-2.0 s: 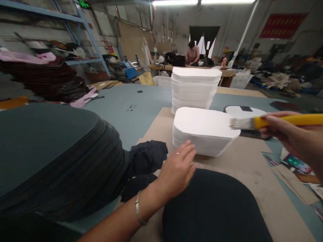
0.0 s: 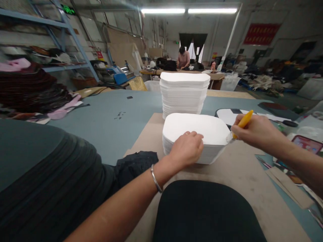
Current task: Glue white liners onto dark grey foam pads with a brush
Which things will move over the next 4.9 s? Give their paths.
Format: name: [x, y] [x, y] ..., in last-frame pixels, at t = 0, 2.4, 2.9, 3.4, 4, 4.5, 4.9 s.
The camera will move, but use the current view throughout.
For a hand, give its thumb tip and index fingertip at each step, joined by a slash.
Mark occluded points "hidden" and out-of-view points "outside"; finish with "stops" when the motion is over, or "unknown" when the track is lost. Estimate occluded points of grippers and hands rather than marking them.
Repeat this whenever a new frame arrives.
yellow-handled glue brush: [240, 126] [223, 128] [228, 131] [286, 154] outside outside outside
white oval liner: [197, 127] [177, 95] [206, 55] [213, 103] [219, 237] [213, 235] [210, 235]
left hand: [202, 139]/[202, 141] [170, 68]/[174, 66] unknown
right hand: [235, 128]/[238, 132] [215, 139]/[215, 135] [214, 137]/[218, 136] [256, 158]/[268, 151] outside outside outside

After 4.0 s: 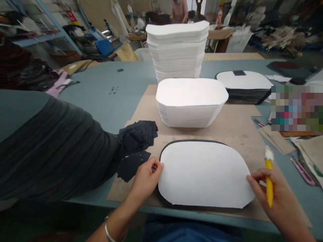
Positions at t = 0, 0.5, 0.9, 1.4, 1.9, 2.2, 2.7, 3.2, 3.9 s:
yellow-handled glue brush: [269, 175] [260, 177] [258, 174] [262, 177] [263, 175] [262, 175] [266, 174] [259, 173] [214, 156]
left hand: [164, 164]/[160, 171] [165, 163]/[160, 170] [167, 162]/[160, 170] [165, 163]/[161, 169] [164, 163]/[161, 170] [165, 164]/[161, 171] [165, 164]/[162, 170] [179, 159]/[173, 152] [201, 172]/[201, 152]
right hand: [249, 179]/[255, 177] [243, 179]/[248, 179] [243, 177]/[246, 177] [243, 182]/[248, 181] [245, 183]/[252, 180] [245, 180]/[253, 180] [245, 180]/[254, 178] [243, 178]/[246, 175] [204, 164]/[206, 160]

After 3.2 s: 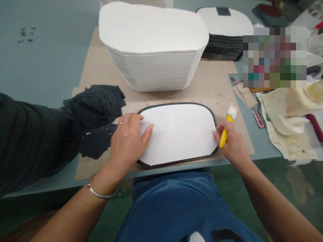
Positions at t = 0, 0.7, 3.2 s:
yellow-handled glue brush: [227, 126] [190, 119] [195, 133]
small black fabric patch: hidden [96, 134] [88, 145]
left hand: [152, 127]/[145, 120] [177, 135]/[177, 117] [83, 152]/[92, 155]
right hand: [214, 133]/[217, 130] [181, 127]/[182, 124] [186, 141]/[183, 136]

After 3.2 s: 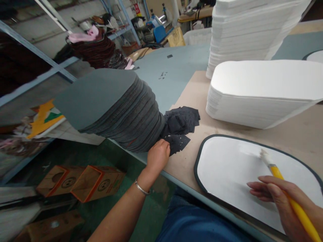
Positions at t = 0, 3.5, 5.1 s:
yellow-handled glue brush: [285, 190] outside hidden
dark grey foam pad: [96, 96] [225, 175] [255, 150]
left hand: [167, 146]/[169, 150] [178, 153]/[181, 149] [198, 137]/[194, 140]
right hand: [267, 191]/[259, 181] [290, 182]/[305, 193] unknown

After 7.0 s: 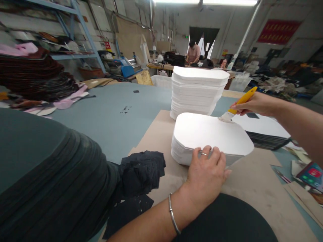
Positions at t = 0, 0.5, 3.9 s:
yellow-handled glue brush: [239, 104] [266, 130] outside
white oval liner: [213, 133] [213, 133] [249, 235]
left hand: [230, 171]/[224, 156] [228, 162]/[222, 156] [184, 217]/[171, 223]
right hand: [231, 107]/[232, 109] [257, 132]/[264, 139] outside

